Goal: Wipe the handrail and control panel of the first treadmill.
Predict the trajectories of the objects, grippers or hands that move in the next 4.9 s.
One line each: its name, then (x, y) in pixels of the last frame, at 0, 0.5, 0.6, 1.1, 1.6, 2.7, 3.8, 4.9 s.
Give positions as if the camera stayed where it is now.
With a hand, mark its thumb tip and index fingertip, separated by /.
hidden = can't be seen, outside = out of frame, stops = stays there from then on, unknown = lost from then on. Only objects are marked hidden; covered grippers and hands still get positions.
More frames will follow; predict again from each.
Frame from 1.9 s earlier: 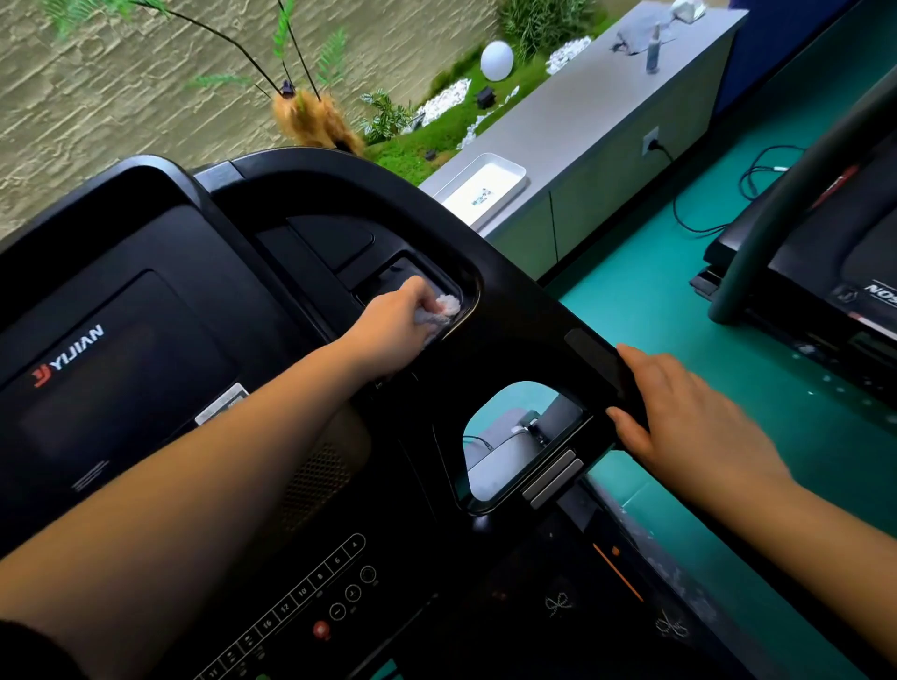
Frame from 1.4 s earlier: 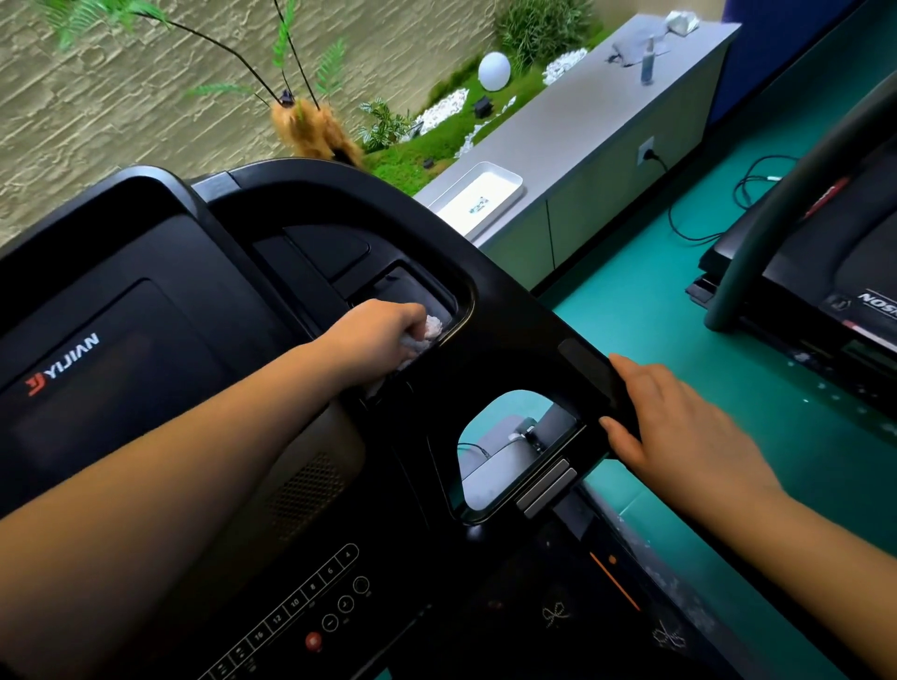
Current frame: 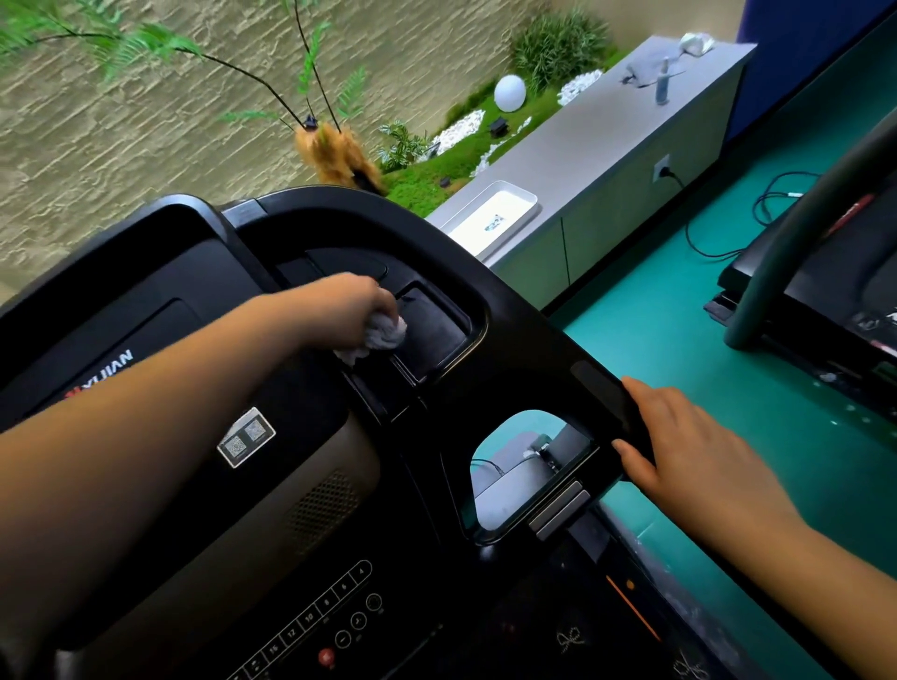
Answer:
small gray cleaning cloth: (378, 335) (381, 380) (380, 377) (416, 373) (438, 346) (436, 354) (448, 310) (407, 311)
left hand: (362, 340)/(391, 331) (374, 375)/(390, 375) (375, 373)/(387, 372) (410, 378)/(425, 362) (442, 355)/(437, 329) (444, 366)/(435, 346) (435, 320)/(448, 305) (399, 323)/(401, 305)

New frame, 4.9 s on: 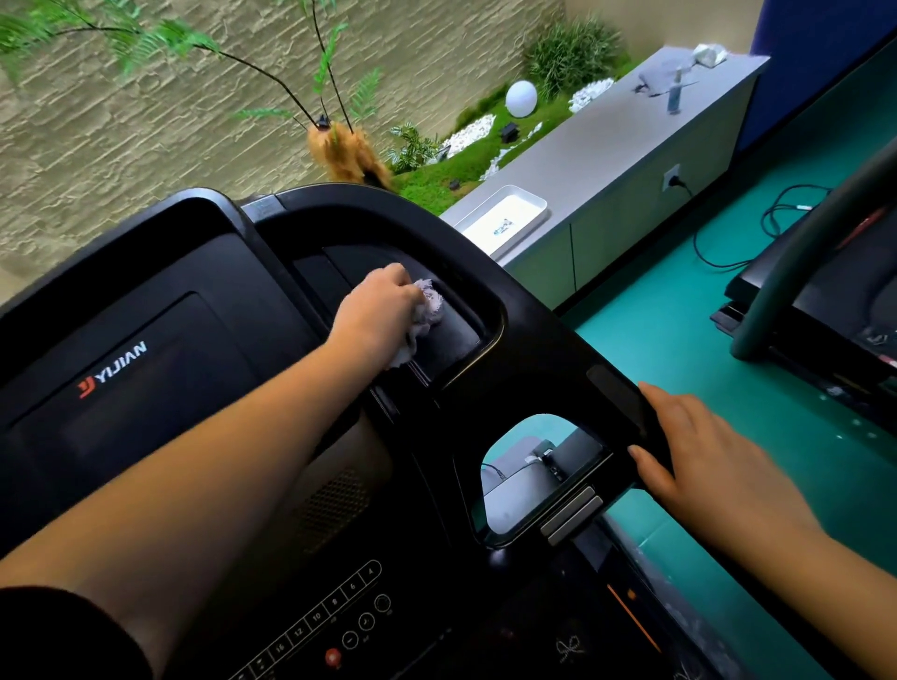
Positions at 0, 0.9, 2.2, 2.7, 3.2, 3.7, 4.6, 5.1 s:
small gray cleaning cloth: (422, 311) (454, 391) (462, 546) (504, 541) (465, 609) outside outside outside
left hand: (414, 322)/(416, 304) (451, 408)/(432, 350) (468, 609)/(463, 548) (521, 603)/(509, 541) (478, 655)/(467, 607) outside outside outside
right hand: (628, 451)/(642, 389) (629, 450)/(645, 386) (635, 454)/(648, 392) (639, 453)/(650, 387) (508, 597)/(512, 535) (504, 593)/(515, 530) (517, 584)/(510, 528) outside/(265, 635)

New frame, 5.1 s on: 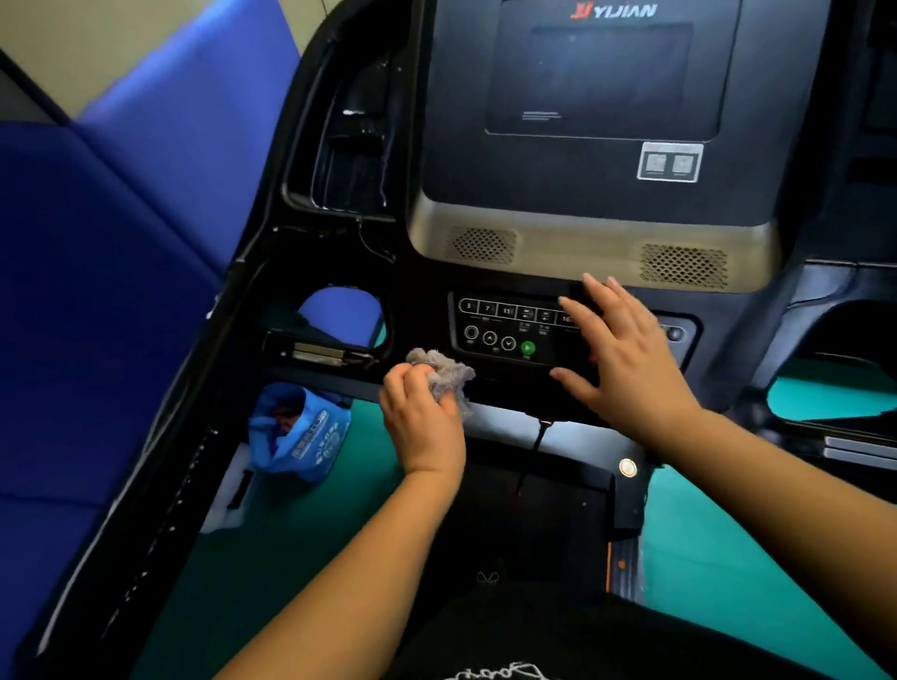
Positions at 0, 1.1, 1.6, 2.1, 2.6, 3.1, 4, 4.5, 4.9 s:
small gray cleaning cloth: (443, 376) (306, 348) (284, 337) (307, 333) (395, 347) (379, 228) (334, 211) (332, 215) (267, 234)
left hand: (446, 396)/(429, 374) (316, 362)/(310, 342) (293, 360)/(283, 330) (294, 322)/(292, 319) (403, 366)/(398, 340) (369, 249)/(380, 218) (326, 226)/(330, 205) (328, 241)/(327, 204) (275, 253)/(253, 223)
right hand: (556, 372)/(569, 302) (530, 305)/(540, 255) (512, 286)/(521, 235) stops

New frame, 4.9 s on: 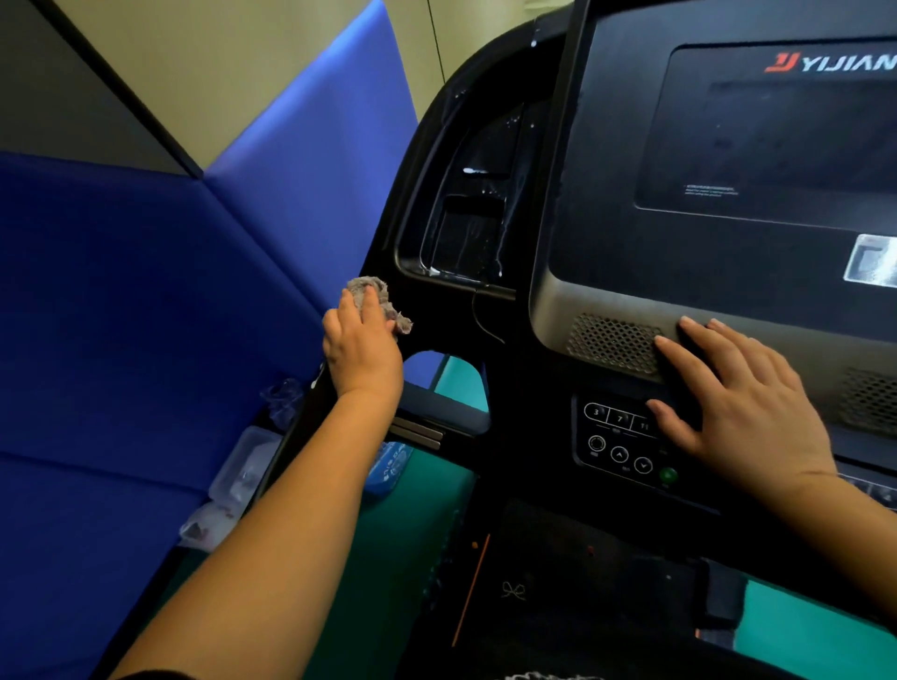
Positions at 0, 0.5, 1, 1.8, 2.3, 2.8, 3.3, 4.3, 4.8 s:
small gray cleaning cloth: (376, 300) (320, 393) (265, 510) (366, 298) (421, 147) (545, 28) (470, 86) (534, 94) (535, 107)
left hand: (382, 321)/(362, 287) (329, 414)/(305, 380) (270, 523)/(242, 496) (370, 310)/(355, 284) (427, 159)/(413, 125) (537, 43)/outside (462, 93)/(466, 61) (526, 134)/(547, 114) (511, 140)/(540, 96)
right hand: (657, 401)/(672, 337) (657, 401)/(671, 335) (659, 401)/(670, 337) (647, 385)/(668, 342) stops

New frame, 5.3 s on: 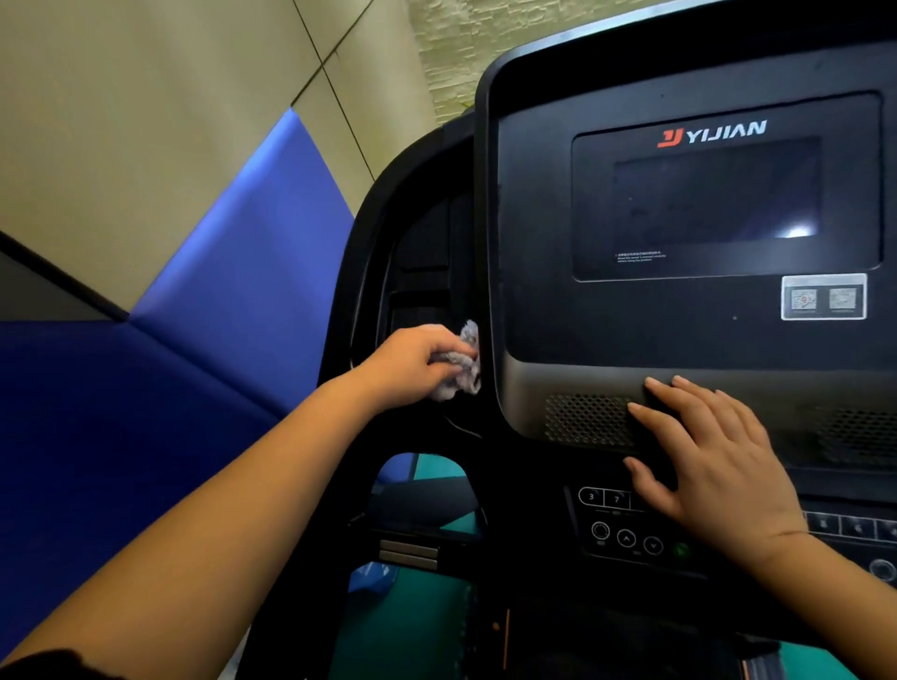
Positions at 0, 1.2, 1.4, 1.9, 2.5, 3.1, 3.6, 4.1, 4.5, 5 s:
small gray cleaning cloth: (458, 365) (435, 364) (437, 370) (410, 364) (439, 319) (409, 339) (364, 288) (382, 349) (397, 357) (417, 354)
left hand: (461, 367)/(475, 353) (429, 360)/(426, 368) (432, 365)/(437, 362) (408, 341)/(408, 343) (434, 321)/(453, 312) (396, 348)/(403, 338) (354, 293)/(356, 271) (357, 372)/(368, 361) (399, 369)/(404, 342) (428, 346)/(409, 354)

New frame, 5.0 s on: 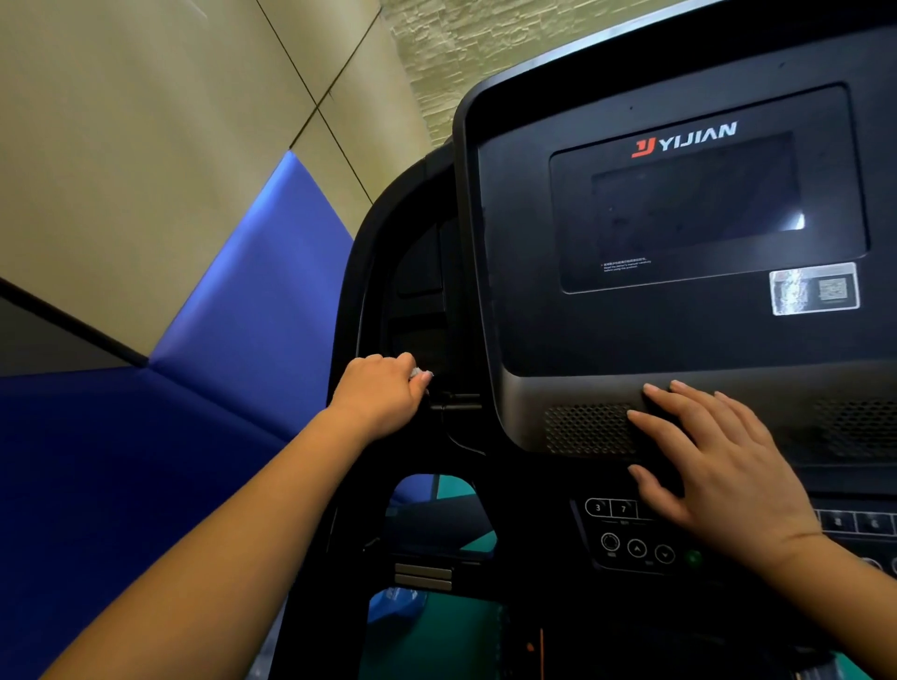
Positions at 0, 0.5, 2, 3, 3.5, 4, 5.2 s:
small gray cleaning cloth: (419, 376) (400, 358) (326, 424) (301, 620) (302, 619) (403, 566) (480, 495)
left hand: (429, 367)/(411, 376) (407, 379)/(402, 364) (358, 465)/(338, 424) (334, 642)/(271, 621) (323, 622)/(281, 588) (410, 545)/(389, 536) (470, 486)/(464, 472)
right hand: (640, 463)/(643, 416) (639, 463)/(642, 416) (638, 463)/(643, 412) (505, 499)/(492, 445) stops

